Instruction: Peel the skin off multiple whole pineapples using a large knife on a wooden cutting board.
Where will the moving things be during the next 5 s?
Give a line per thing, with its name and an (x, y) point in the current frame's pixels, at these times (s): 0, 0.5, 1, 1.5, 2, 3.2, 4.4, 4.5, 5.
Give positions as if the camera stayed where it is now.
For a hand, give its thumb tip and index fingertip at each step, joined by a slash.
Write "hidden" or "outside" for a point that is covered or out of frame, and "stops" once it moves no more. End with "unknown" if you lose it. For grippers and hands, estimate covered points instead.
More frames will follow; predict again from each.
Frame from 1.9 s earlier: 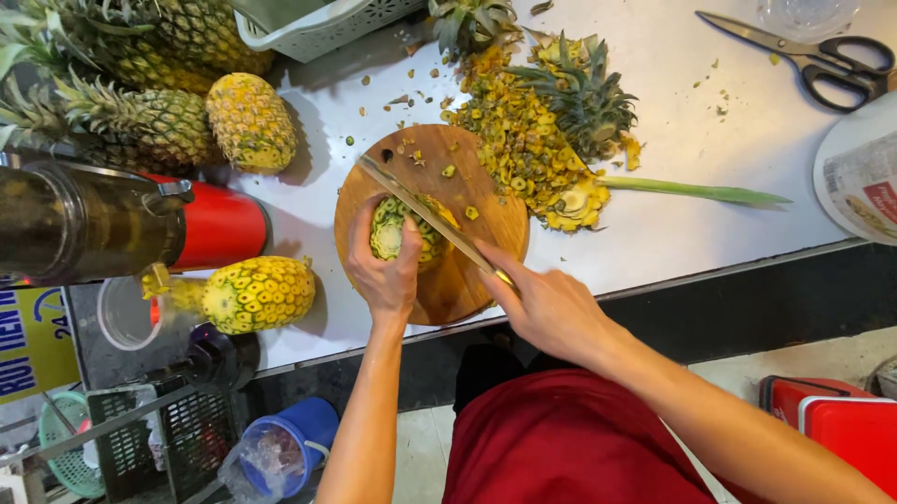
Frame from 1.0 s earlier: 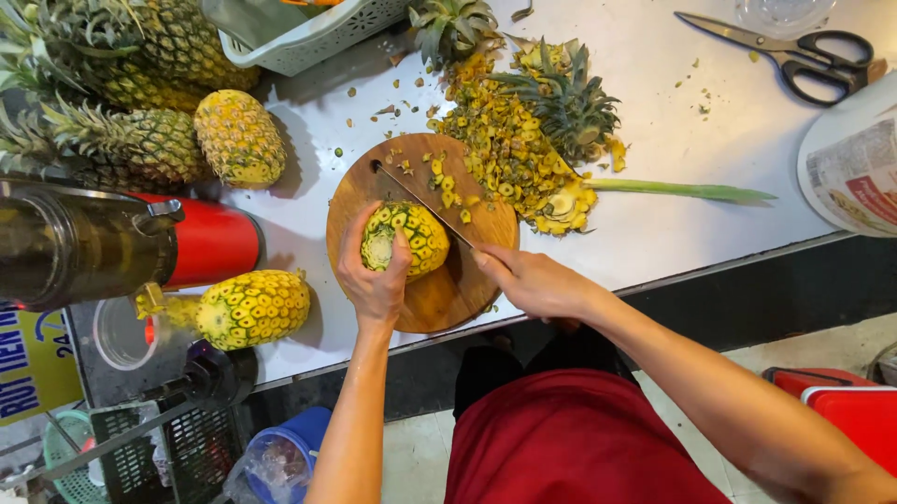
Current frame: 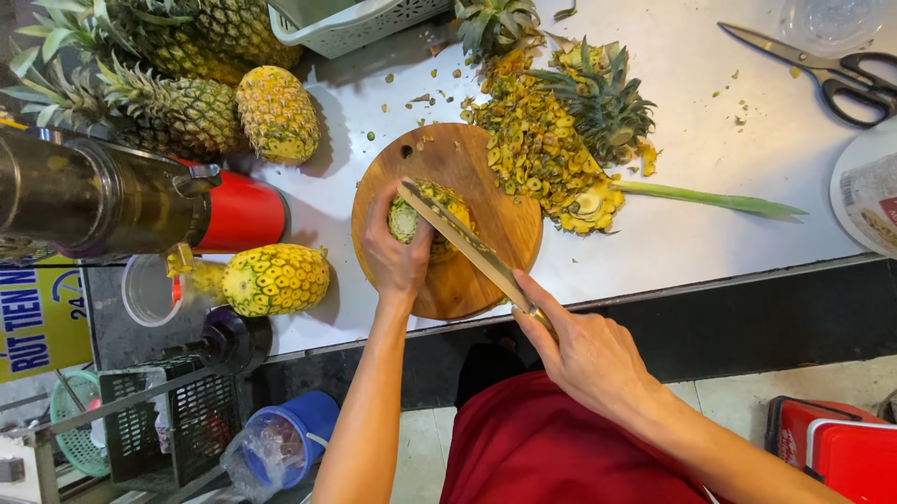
large knife: (469, 248) (452, 219) (432, 190) (470, 209) (513, 190) (433, 198) (507, 216) (471, 220) (472, 245)
right hand: (525, 322)/(519, 264) (503, 286)/(502, 241) (482, 253)/(480, 218) (513, 266)/(506, 241) (545, 244)/(543, 223) (486, 264)/(482, 226) (536, 256)/(530, 227) (519, 281)/(516, 246) (525, 319)/(519, 270)

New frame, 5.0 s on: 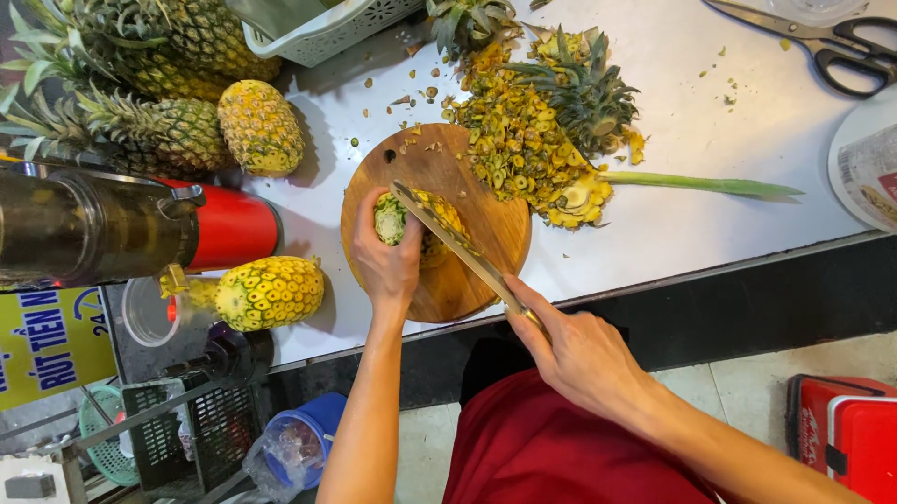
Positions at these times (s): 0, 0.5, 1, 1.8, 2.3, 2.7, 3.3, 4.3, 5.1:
large knife: (460, 248) (442, 216) (470, 241) (427, 198) (464, 225) (488, 210) (484, 265) (506, 168) (532, 156)
peeled pineapple: (416, 227) (418, 223) (416, 225) (415, 230) (416, 233) (406, 241) (369, 266) (260, 299) (274, 206)
left hand: (417, 206)/(388, 192) (415, 209)/(392, 191) (410, 213)/(391, 194) (405, 222)/(386, 199) (394, 230)/(380, 201) (377, 240)/(373, 196) (345, 267)/(332, 245) (250, 300)/(240, 257) (327, 167)/(258, 158)
right hand: (516, 321)/(510, 270) (495, 280)/(494, 239) (517, 303)/(511, 260) (483, 264)/(480, 229) (509, 264)/(504, 254) (535, 267)/(530, 243) (543, 293)/(527, 293) (552, 207)/(560, 235) (570, 212)/(565, 230)

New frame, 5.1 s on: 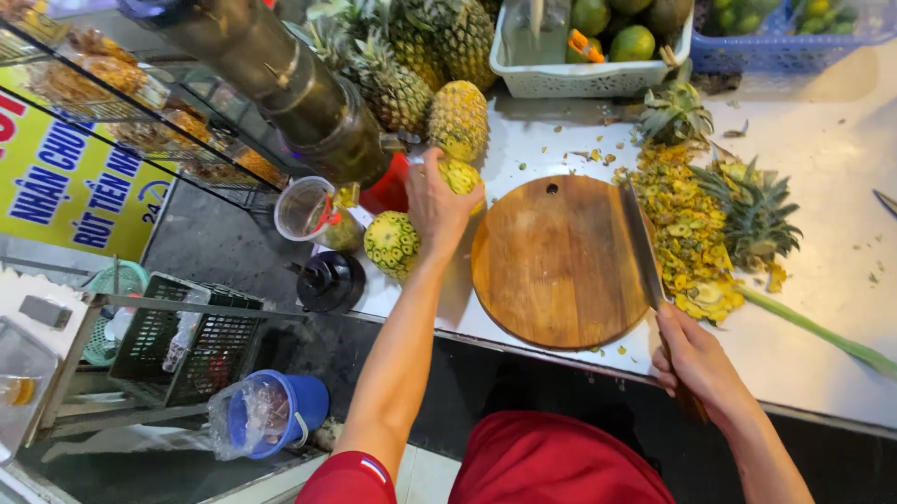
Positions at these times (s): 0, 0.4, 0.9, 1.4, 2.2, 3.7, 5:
large knife: (645, 252) (652, 256) (674, 250) (652, 258) (628, 272) (583, 259) (576, 222)
peeled pineapple: (457, 183) (442, 190) (430, 203) stops
roughly peeled pineapple: (458, 120) (458, 120) (463, 118) (482, 121) (550, 235) (562, 250) (571, 234)
left hand: (482, 181)/(439, 147) (486, 197)/(466, 158) (505, 143)/(459, 103) (499, 154)/(461, 95) (569, 260)/(557, 190) (565, 235)/(538, 208) (559, 229)/(529, 203)
right hand: (660, 309)/(642, 323) (671, 315)/(660, 333) (695, 320)/(679, 317) (664, 318)/(650, 321) (645, 329)/(637, 314) (609, 339)/(618, 304) (602, 300)/(600, 276)

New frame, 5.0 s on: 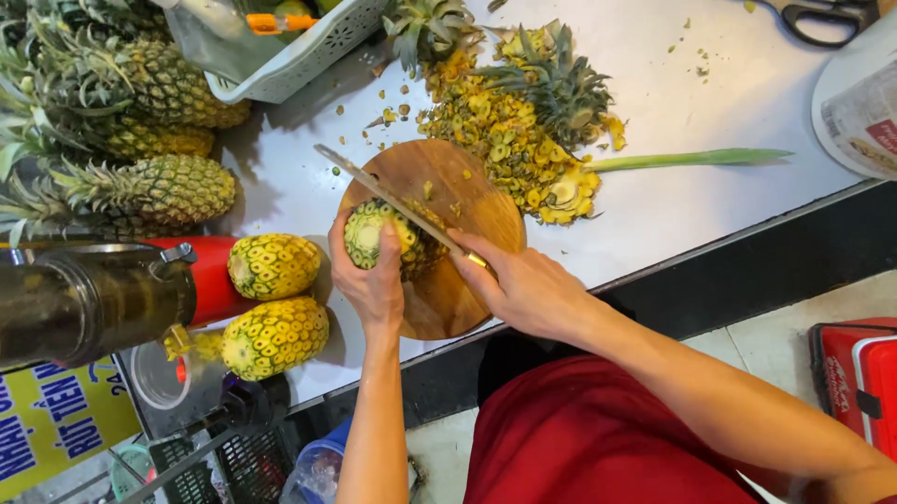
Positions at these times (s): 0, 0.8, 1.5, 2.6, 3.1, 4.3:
large knife: (399, 206) (417, 208) (493, 207) (429, 233) (423, 216) (430, 258)
left hand: (390, 224)/(352, 209) (387, 228)/(354, 212) (398, 251)/(363, 194) (397, 230)/(357, 212) (389, 230)/(358, 215) (397, 232)/(358, 215)
right hand: (471, 270)/(464, 235) (482, 270)/(472, 240) (522, 252)/(515, 224) (489, 295)/(479, 247) (487, 278)/(474, 243) (504, 326)/(492, 273)

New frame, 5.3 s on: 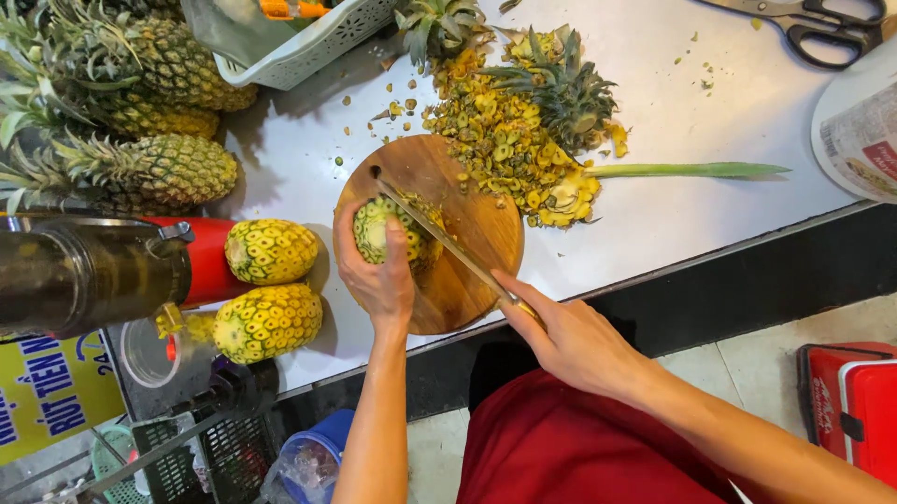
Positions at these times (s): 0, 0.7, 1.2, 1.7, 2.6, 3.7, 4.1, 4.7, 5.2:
large knife: (448, 244) (445, 228) (454, 228) (447, 211) (428, 249) (443, 231) (446, 223) (450, 213) (433, 245)
right hand: (506, 307)/(495, 264) (499, 292)/(490, 257) (507, 287)/(495, 260) (494, 264)/(485, 246) (501, 323)/(492, 271) (500, 294)/(491, 252) (501, 283)/(493, 249) (497, 257)/(493, 242) (502, 318)/(492, 265)

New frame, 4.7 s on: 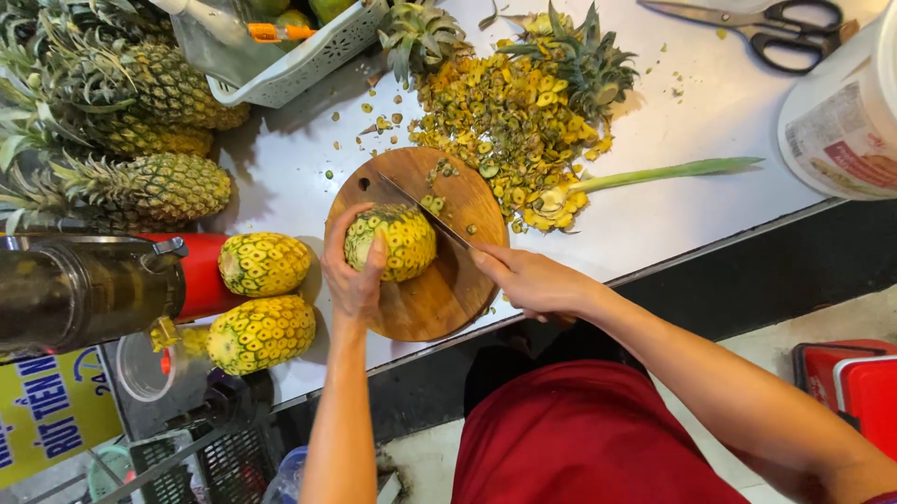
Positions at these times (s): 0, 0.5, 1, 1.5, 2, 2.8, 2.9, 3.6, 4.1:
large knife: (432, 217) (413, 247) (420, 260) (396, 230) (411, 221) (435, 216) (447, 220) (414, 265) (422, 257)
right hand: (478, 258)/(476, 244) (481, 315)/(471, 265) (487, 328)/(476, 273) (458, 288)/(452, 242) (471, 280)/(464, 244) (474, 250)/(473, 237) (496, 254)/(492, 247) (482, 334)/(472, 276) (480, 312)/(472, 265)

